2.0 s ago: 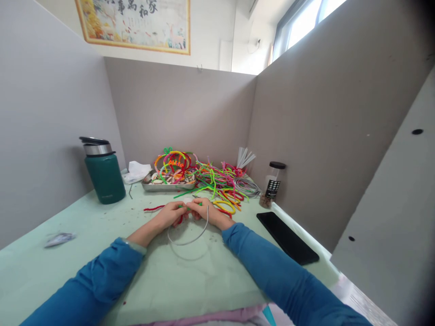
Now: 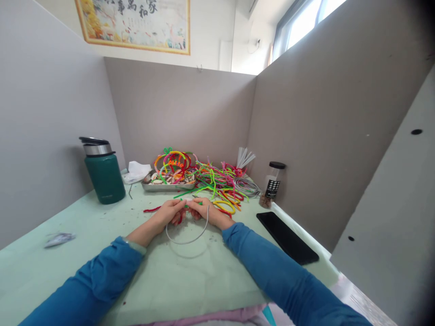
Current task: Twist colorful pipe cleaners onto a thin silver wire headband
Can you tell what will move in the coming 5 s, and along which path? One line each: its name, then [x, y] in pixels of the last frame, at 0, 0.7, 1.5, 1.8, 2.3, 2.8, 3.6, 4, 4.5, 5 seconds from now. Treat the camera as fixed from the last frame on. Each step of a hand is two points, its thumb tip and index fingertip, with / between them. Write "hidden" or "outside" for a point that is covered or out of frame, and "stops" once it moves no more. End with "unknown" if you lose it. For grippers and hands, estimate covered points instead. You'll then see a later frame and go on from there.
left hand: [188, 200]/[185, 213] [188, 202]/[184, 214] [187, 200]/[184, 205] [188, 203]/[187, 202] [188, 206]/[189, 204] [187, 207]/[190, 208] [187, 207]/[190, 211] [186, 207]/[187, 207] [188, 208]/[186, 211] [189, 206]/[184, 214]

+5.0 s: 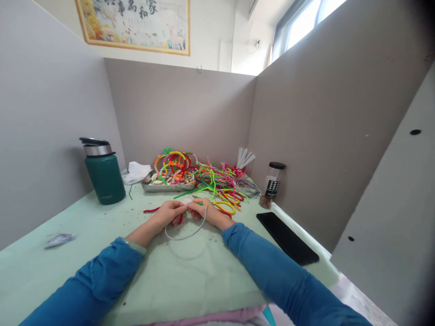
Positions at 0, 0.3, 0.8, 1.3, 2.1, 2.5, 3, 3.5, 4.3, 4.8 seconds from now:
left hand: [189, 206]/[184, 215] [189, 206]/[185, 216] [188, 207]/[185, 216] [189, 208]/[185, 215] [187, 209]/[188, 215] [187, 216]/[188, 217] [193, 212]/[187, 216] [192, 207]/[187, 214] [189, 204]/[184, 214] [188, 203]/[183, 214]

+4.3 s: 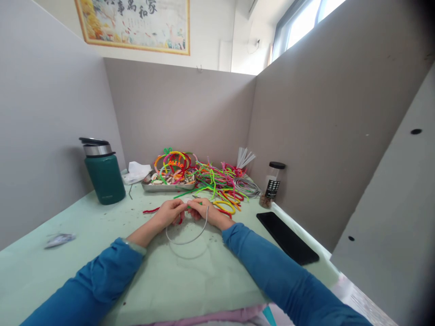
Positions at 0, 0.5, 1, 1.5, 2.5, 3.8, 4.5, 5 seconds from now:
left hand: [189, 204]/[184, 214] [188, 203]/[183, 214] [187, 202]/[184, 212] [187, 202]/[184, 212] [188, 202]/[184, 205] [189, 208]/[189, 213] [186, 206]/[186, 204] [186, 206]/[186, 208]

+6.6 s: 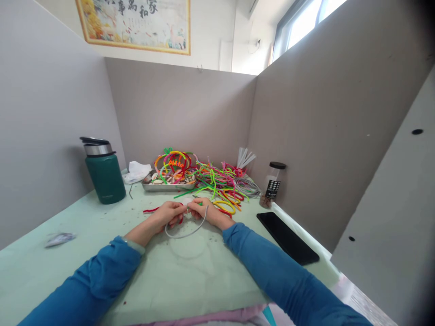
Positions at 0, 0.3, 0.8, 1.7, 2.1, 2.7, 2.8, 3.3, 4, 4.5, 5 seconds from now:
thin silver wire headband: [188, 235] [189, 243] stops

